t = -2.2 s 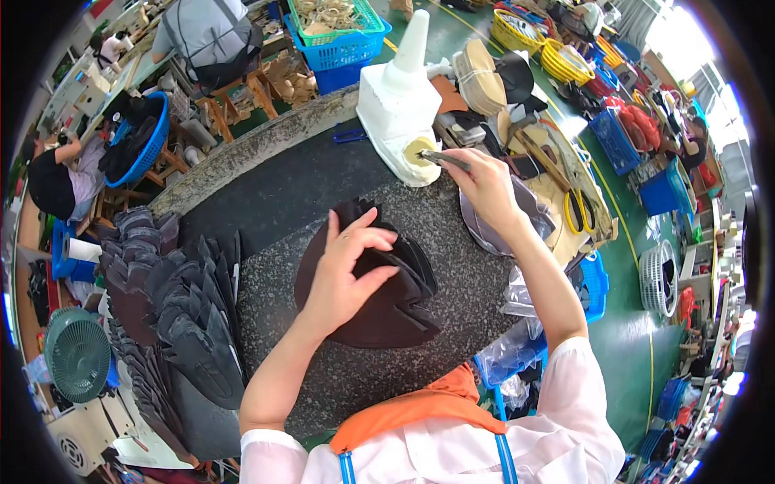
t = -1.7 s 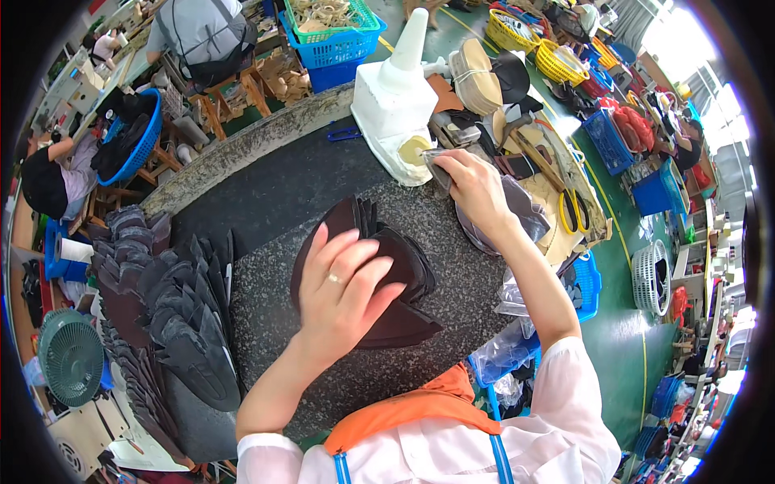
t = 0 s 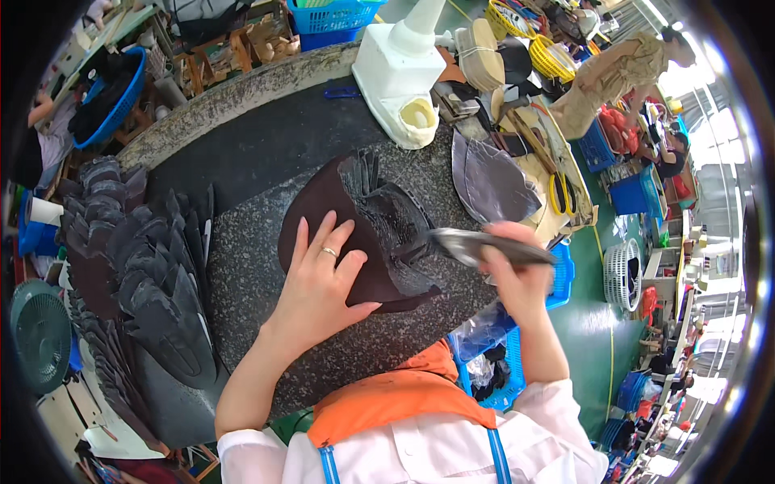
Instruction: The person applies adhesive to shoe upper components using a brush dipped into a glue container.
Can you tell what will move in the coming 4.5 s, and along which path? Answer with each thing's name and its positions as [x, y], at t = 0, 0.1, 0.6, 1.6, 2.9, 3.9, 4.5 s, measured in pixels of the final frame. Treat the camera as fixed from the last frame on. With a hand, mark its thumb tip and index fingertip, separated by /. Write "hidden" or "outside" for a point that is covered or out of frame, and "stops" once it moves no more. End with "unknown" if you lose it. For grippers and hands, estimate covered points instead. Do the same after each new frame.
flat glue brush: [488, 248] [481, 196] [465, 121] [421, 247] [478, 147] [472, 120] [418, 291]
dark brown shoe upper piece: [357, 236] [357, 236] [327, 185] [327, 90] [327, 90] hidden hidden
dark brown shoe upper piece: hidden hidden [364, 259] [364, 259] [364, 232] [321, 107] [321, 107]
left hand: [365, 306]/[358, 262] [362, 303]/[366, 263] [305, 223]/[319, 199] [367, 316]/[375, 268] [349, 290]/[356, 252] [345, 241]/[358, 181] [369, 316]/[364, 269]
right hand: [473, 261]/[476, 243] [471, 208]/[465, 188] [460, 131]/[455, 115] [442, 274]/[423, 250] [471, 153]/[469, 134] [468, 130]/[469, 112] [437, 283]/[418, 262]

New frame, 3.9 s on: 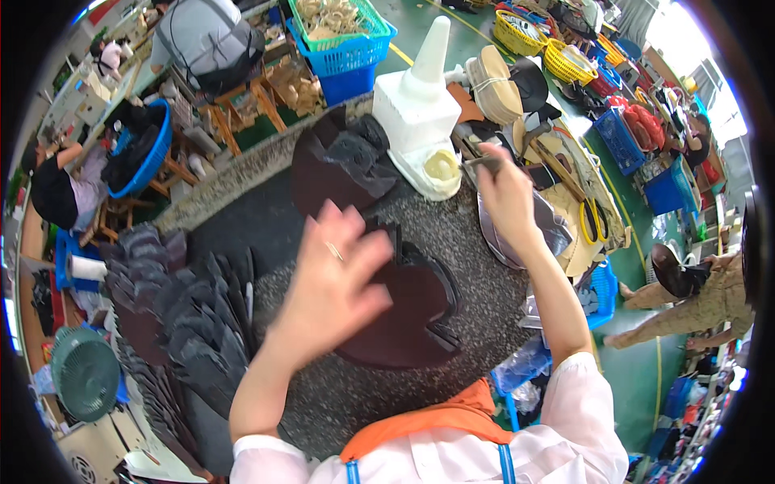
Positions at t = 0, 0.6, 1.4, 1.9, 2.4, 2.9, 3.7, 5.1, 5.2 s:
flat glue brush: [480, 165] [437, 348] [496, 350] [456, 158] [445, 158] [441, 161] [426, 162] [464, 246] [447, 229]
dark brown shoe upper piece: [402, 312] [402, 312] [402, 312] [315, 268] [327, 176] [323, 190] [322, 172] stops
left hand: [368, 305]/[373, 250] [397, 368]/[389, 329] [395, 362]/[385, 326] [304, 303]/[316, 270] [318, 211]/[295, 185] [293, 180]/[287, 164] [294, 165]/[284, 132] [405, 368]/[400, 329] [404, 367]/[398, 329]
right hand: [478, 175]/[476, 156] [455, 339]/[436, 321] [491, 340]/[499, 334] [452, 165]/[456, 162] [439, 164]/[445, 162] [435, 170]/[438, 162] [420, 170]/[427, 168] [465, 270]/[451, 254] [446, 251]/[436, 234]

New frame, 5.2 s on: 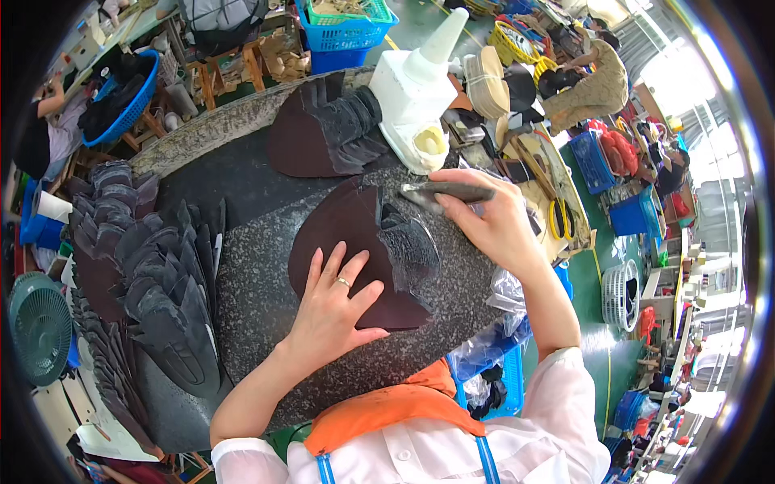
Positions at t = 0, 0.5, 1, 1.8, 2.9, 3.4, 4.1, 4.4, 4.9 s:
flat glue brush: [444, 191] [437, 311] [467, 140] [467, 132] [541, 187] [544, 179] [542, 183] [516, 152] [485, 126]
white glue container: [414, 93] [414, 93] [414, 93] [414, 93] [468, 110] [462, 106] [452, 101] [436, 97] [425, 99]
dark brown shoe upper piece: [360, 254] [360, 254] [336, 215] [310, 126] stops
left hand: [377, 335]/[376, 292] [378, 331]/[373, 288] [318, 266]/[328, 236] [305, 177]/[294, 124] [448, 145]/[477, 79] [442, 139]/[466, 70] [433, 136]/[450, 67] [427, 117]/[426, 53] [434, 103]/[417, 58]
right hand: [441, 212]/[433, 195] [435, 308]/[443, 294] [450, 149]/[447, 140] [449, 150]/[446, 137] [478, 195]/[482, 183] [478, 189]/[483, 176] [477, 193]/[483, 180] [459, 170]/[461, 159] [447, 155]/[447, 143]

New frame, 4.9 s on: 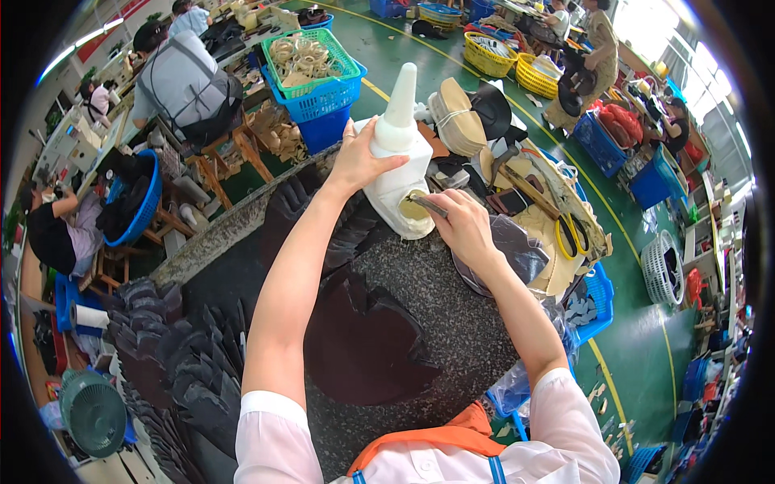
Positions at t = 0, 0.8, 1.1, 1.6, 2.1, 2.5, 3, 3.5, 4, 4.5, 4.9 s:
flat glue brush: [427, 204] [433, 199] [449, 199] [449, 199] [449, 199] [418, 192] [414, 228] [341, 379] [300, 370] [403, 404] [418, 295]
left hand: [404, 164]/[377, 120] [390, 181]/[366, 128] [392, 191]/[367, 128] [382, 211]/[356, 148] [383, 200]/[365, 141] [391, 177]/[370, 128] [372, 369]/[374, 312] [382, 402]/[384, 368] [384, 401]/[376, 370] [388, 400]/[378, 373] [366, 386]/[366, 362]
right hand: [428, 215]/[426, 202] [425, 202]/[439, 191] [431, 138]/[430, 133] [376, 183]/[359, 160] [411, 173]/[395, 153] [433, 208]/[430, 196] [442, 228]/[431, 205] [420, 308]/[404, 297] [407, 288]/[397, 275] [440, 371]/[440, 360] [448, 245]/[441, 230]

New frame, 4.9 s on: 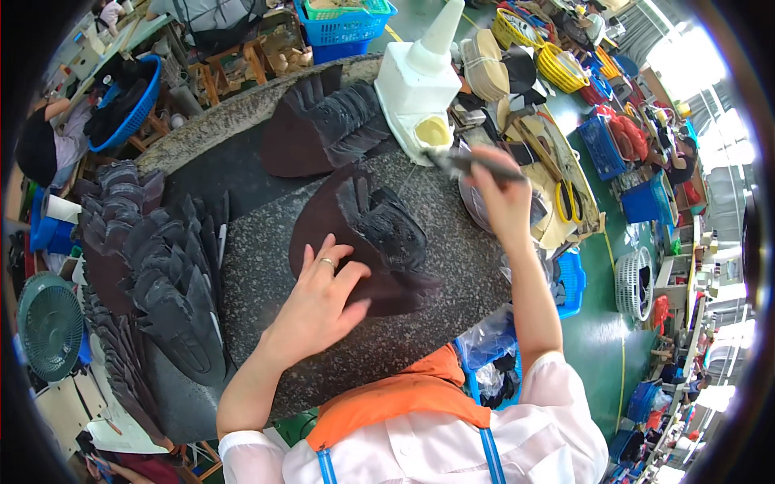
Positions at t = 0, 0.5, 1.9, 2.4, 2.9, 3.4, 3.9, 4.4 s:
flat glue brush: [472, 165] [450, 122] [407, 228] [474, 172] [444, 122] [422, 212] [399, 171] [420, 286]
dark brown shoe upper piece: [360, 242] [281, 139] [289, 144] [289, 144] hidden hidden hidden hidden
dark brown shoe upper piece: hidden [354, 251] [354, 251] [356, 226] [276, 146] [282, 151] stops
left hand: [357, 300]/[362, 272] [268, 174]/[290, 159] [371, 317]/[363, 278] [336, 276]/[341, 243] [261, 180]/[284, 158] [358, 323]/[376, 272] [362, 319]/[364, 277] [369, 313]/[362, 272]
right hand: [466, 170]/[462, 155] [452, 143]/[448, 134] [409, 229]/[405, 202] [472, 182]/[467, 169] [450, 142]/[446, 130] [435, 213]/[424, 202] [420, 198]/[414, 185] [428, 291]/[438, 275]

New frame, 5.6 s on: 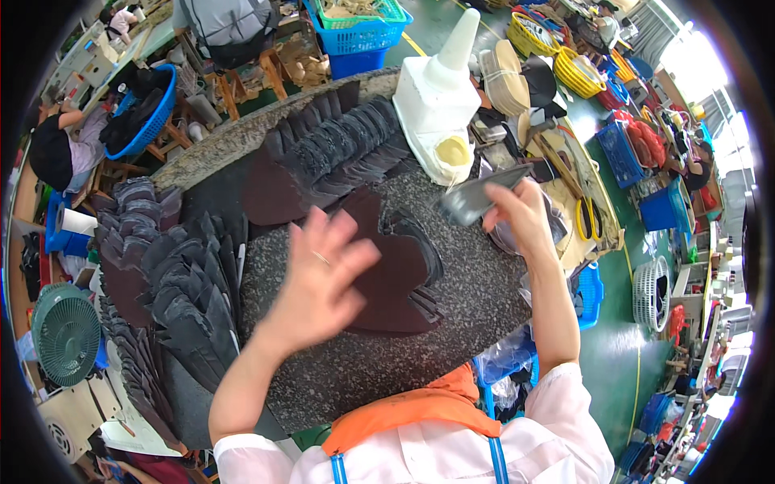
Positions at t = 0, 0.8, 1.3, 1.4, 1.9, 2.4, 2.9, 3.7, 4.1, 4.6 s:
flat glue brush: [482, 194] [391, 215] [471, 334] [501, 315] [489, 294] [455, 148] [441, 235] [383, 187] [507, 284] [464, 149]
dark brown shoe upper piece: [385, 272] [385, 272] [385, 272] [385, 272] [362, 270] [248, 189] [262, 197] stops
dark brown shoe upper piece: hidden hidden hidden hidden hidden [358, 273] [358, 273] [358, 273] [354, 269] [274, 221]
left hand: [337, 303]/[356, 254] [382, 340]/[377, 298] [380, 334]/[371, 294] [378, 334]/[369, 294] [365, 320]/[365, 288] [242, 229]/[257, 195] [369, 334]/[376, 286] [379, 334]/[378, 297] [361, 320]/[366, 289] [274, 289]/[301, 249]
right hand: [478, 194]/[473, 199] [389, 212]/[383, 197] [468, 327]/[477, 318] [485, 319]/[498, 307] [487, 281]/[495, 268] [458, 155]/[455, 144] [454, 231]/[442, 215] [392, 207]/[383, 191] [500, 277]/[506, 265] [464, 155]/[463, 144]

